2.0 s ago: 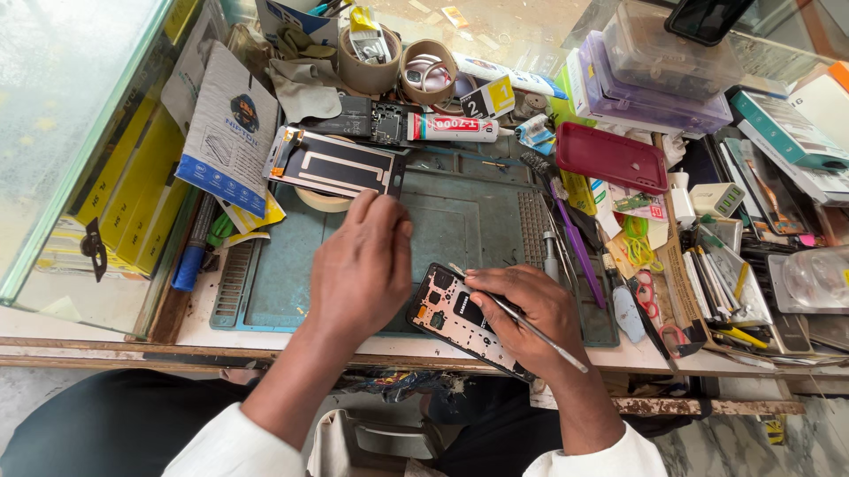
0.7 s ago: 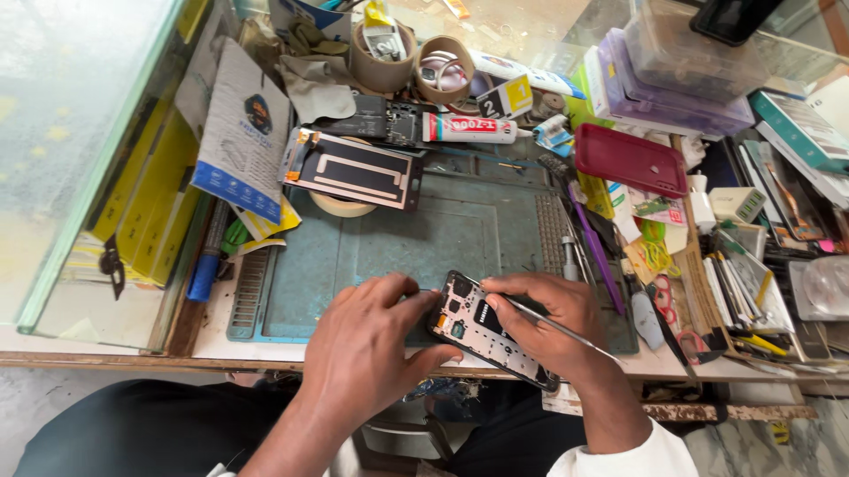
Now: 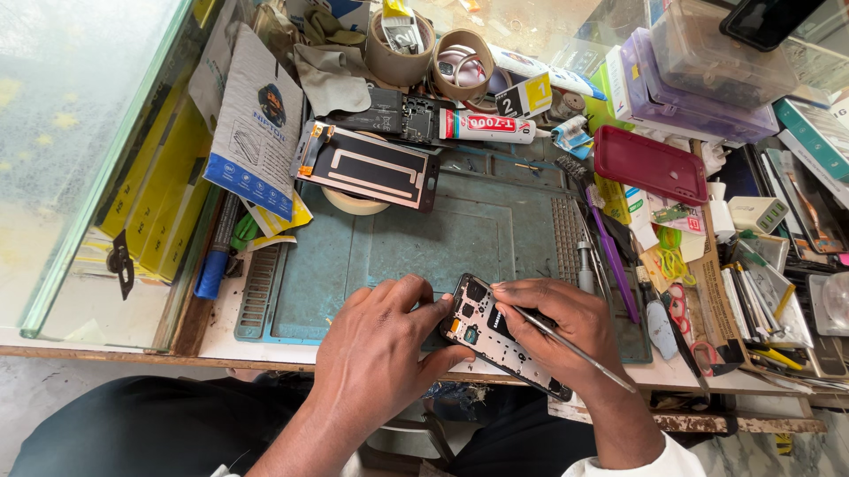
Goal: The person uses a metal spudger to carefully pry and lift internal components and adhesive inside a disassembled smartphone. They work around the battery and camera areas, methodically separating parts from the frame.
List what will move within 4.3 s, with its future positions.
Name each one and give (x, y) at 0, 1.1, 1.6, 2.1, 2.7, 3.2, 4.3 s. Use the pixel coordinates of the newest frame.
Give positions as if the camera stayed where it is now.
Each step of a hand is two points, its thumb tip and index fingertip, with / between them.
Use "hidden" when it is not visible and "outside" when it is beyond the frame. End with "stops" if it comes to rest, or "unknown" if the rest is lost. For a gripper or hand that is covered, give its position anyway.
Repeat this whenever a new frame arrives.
thin metal spudger: (564, 342) (566, 333) (551, 317) (558, 314) (561, 300) stops
right hand: (502, 311)/(499, 293) (499, 305)/(502, 291) (496, 302)/(496, 291) (502, 301)/(499, 288) (504, 294)/(497, 284) stops

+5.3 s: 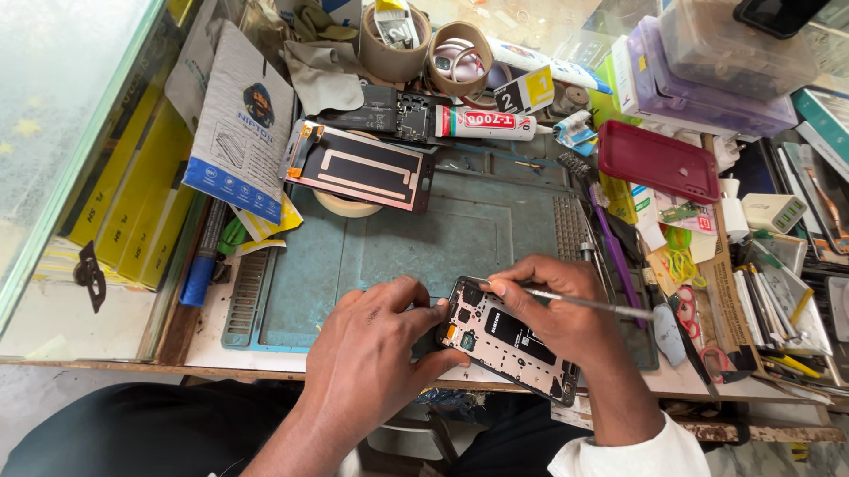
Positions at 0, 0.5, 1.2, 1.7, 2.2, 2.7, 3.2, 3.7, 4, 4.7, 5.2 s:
thin metal spudger: (560, 298) (565, 277) (560, 285) (557, 276) (556, 277) (553, 278) (565, 277) (565, 284) stops
left hand: (462, 367)/(443, 312) (465, 367)/(447, 310) (465, 364)/(448, 311) (463, 365)/(444, 312) (465, 364)/(447, 310) (464, 367)/(445, 314) (466, 305)/(442, 286) (441, 280)/(437, 280) (455, 273)/(448, 266) (431, 299)/(421, 296) (438, 352)/(419, 313)
right hand: (498, 289)/(495, 285) (508, 276)/(504, 280) (498, 284)/(495, 286) (497, 275)/(494, 280) (499, 276)/(495, 281) (491, 284)/(490, 289) (505, 265)/(498, 267) (494, 272)/(491, 269) (493, 274)/(487, 270) (498, 274)/(498, 270) (497, 281)/(492, 274)

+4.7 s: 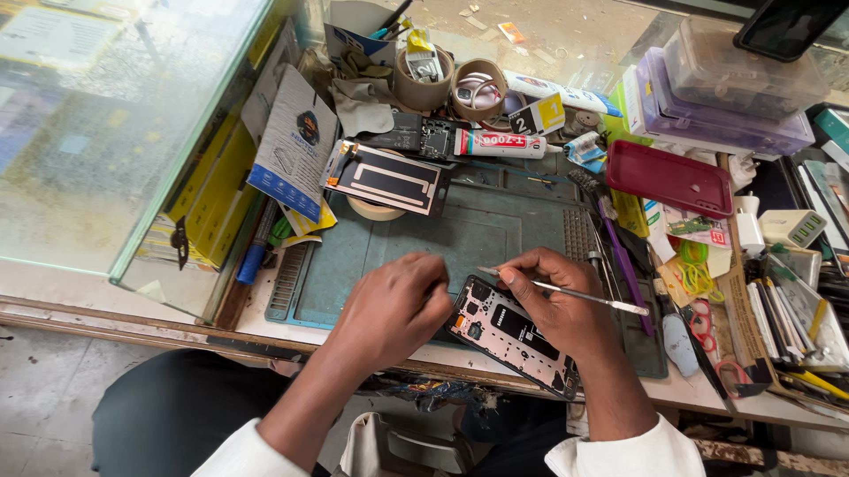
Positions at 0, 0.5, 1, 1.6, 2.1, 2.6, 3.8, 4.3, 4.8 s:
thin metal spudger: (564, 290) (564, 290) (559, 292) (557, 281) (552, 285) (576, 331) (669, 400) (698, 424) (607, 324)
opened smartphone frame with battery: (515, 337) (515, 337) (513, 334) (511, 333) (508, 334) (507, 336) (527, 340) (518, 333) (505, 352)
left hand: (440, 290)/(433, 290) (444, 335)/(431, 303) (449, 335)/(431, 317) (446, 333)/(437, 314) (445, 332)/(435, 316) (425, 317)/(435, 306) (501, 372)/(518, 267) (499, 378)/(502, 279) (502, 462)/(457, 318)
right hand: (505, 277)/(507, 274) (504, 283)/(501, 278) (497, 289)/(495, 285) (498, 281)/(496, 282) (497, 286)/(497, 290) (514, 320)/(516, 306) (624, 371)/(627, 357) (678, 373)/(647, 350) (545, 303)/(567, 293)

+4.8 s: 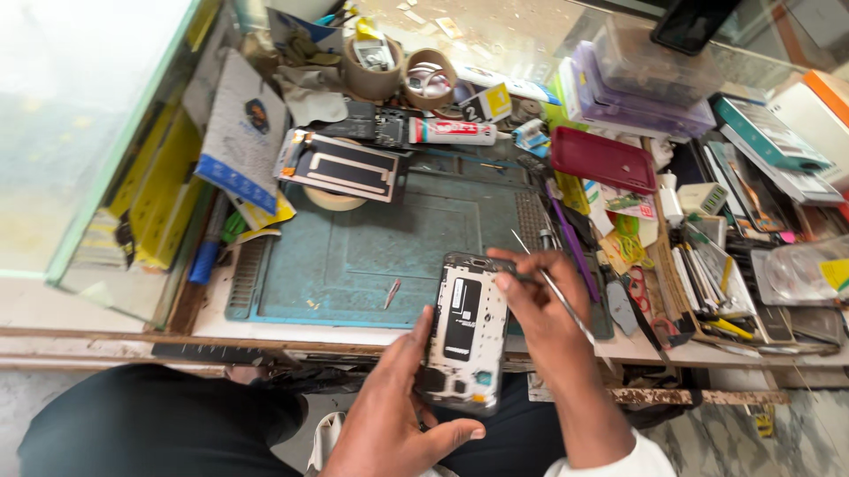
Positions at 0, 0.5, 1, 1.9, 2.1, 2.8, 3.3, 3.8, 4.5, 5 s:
thin metal spudger: (557, 293) (491, 233) (480, 258) (554, 271) (583, 273) (537, 282) (492, 314) (473, 316) (471, 310) (481, 291)
opened smartphone frame with battery: (466, 333) (471, 297) (462, 295) (452, 290) (452, 290) (452, 290) (452, 290) (440, 281) (436, 279) (444, 292)
left hand: (475, 435)/(419, 303) (436, 398)/(417, 332) (351, 323)/(314, 263) (355, 283)/(347, 271) (391, 256)/(388, 246) (441, 365)/(445, 335) (415, 351)/(405, 308) (421, 354)/(409, 305) (420, 352)/(406, 309) (417, 352)/(403, 302)
right hand: (500, 280)/(519, 269) (444, 241)/(448, 233) (434, 252)/(442, 240) (506, 253)/(510, 232) (540, 246)/(545, 233) (511, 260)/(510, 229) (434, 300)/(431, 287) (425, 304)/(422, 288) (425, 294)/(420, 284) (439, 279)/(435, 271)

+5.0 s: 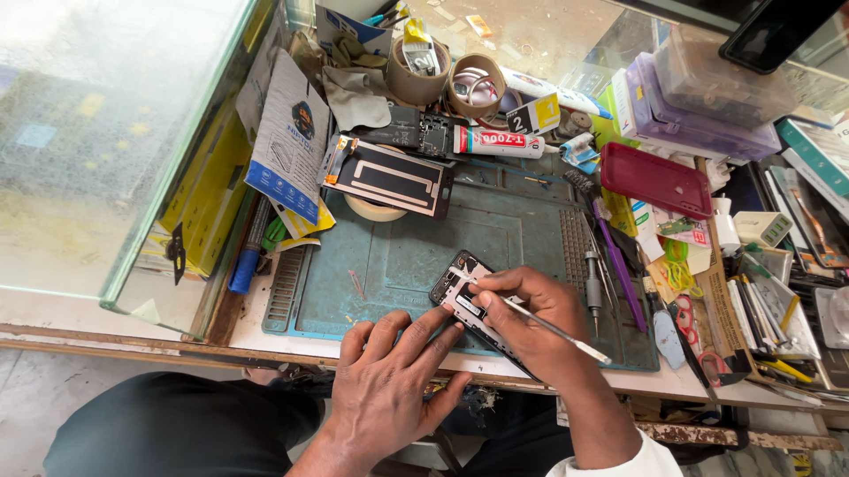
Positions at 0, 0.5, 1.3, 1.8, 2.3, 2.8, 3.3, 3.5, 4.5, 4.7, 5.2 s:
thin metal spudger: (531, 315) (545, 305) (542, 313) (538, 314) (539, 313) (539, 315) (535, 318) (525, 318) (531, 317) (532, 320) (527, 315)

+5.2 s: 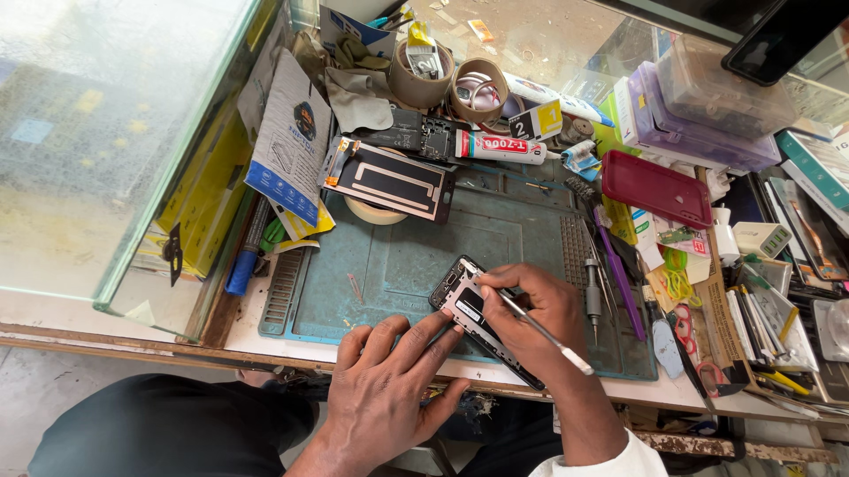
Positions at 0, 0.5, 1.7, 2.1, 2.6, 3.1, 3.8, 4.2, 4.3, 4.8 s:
thin metal spudger: (528, 319) (545, 325) (527, 337) (524, 327) (524, 328) (526, 327) (524, 328) (523, 325) (522, 337) (516, 331)
opened smartphone frame with battery: (486, 321) (488, 321) (475, 303) stops
left hand: (461, 380)/(451, 325) (462, 380)/(448, 333) (413, 314)/(400, 316) (442, 324)/(416, 302) (443, 323)/(417, 306) stops
right hand: (482, 292)/(485, 283) (488, 295)/(490, 288) (480, 332)/(474, 319) (476, 317)/(474, 305) (478, 321)/(473, 306) (480, 321)/(474, 308) (480, 322)/(476, 308) (479, 321)/(474, 308) (477, 330)/(473, 316) (474, 327)/(469, 315)

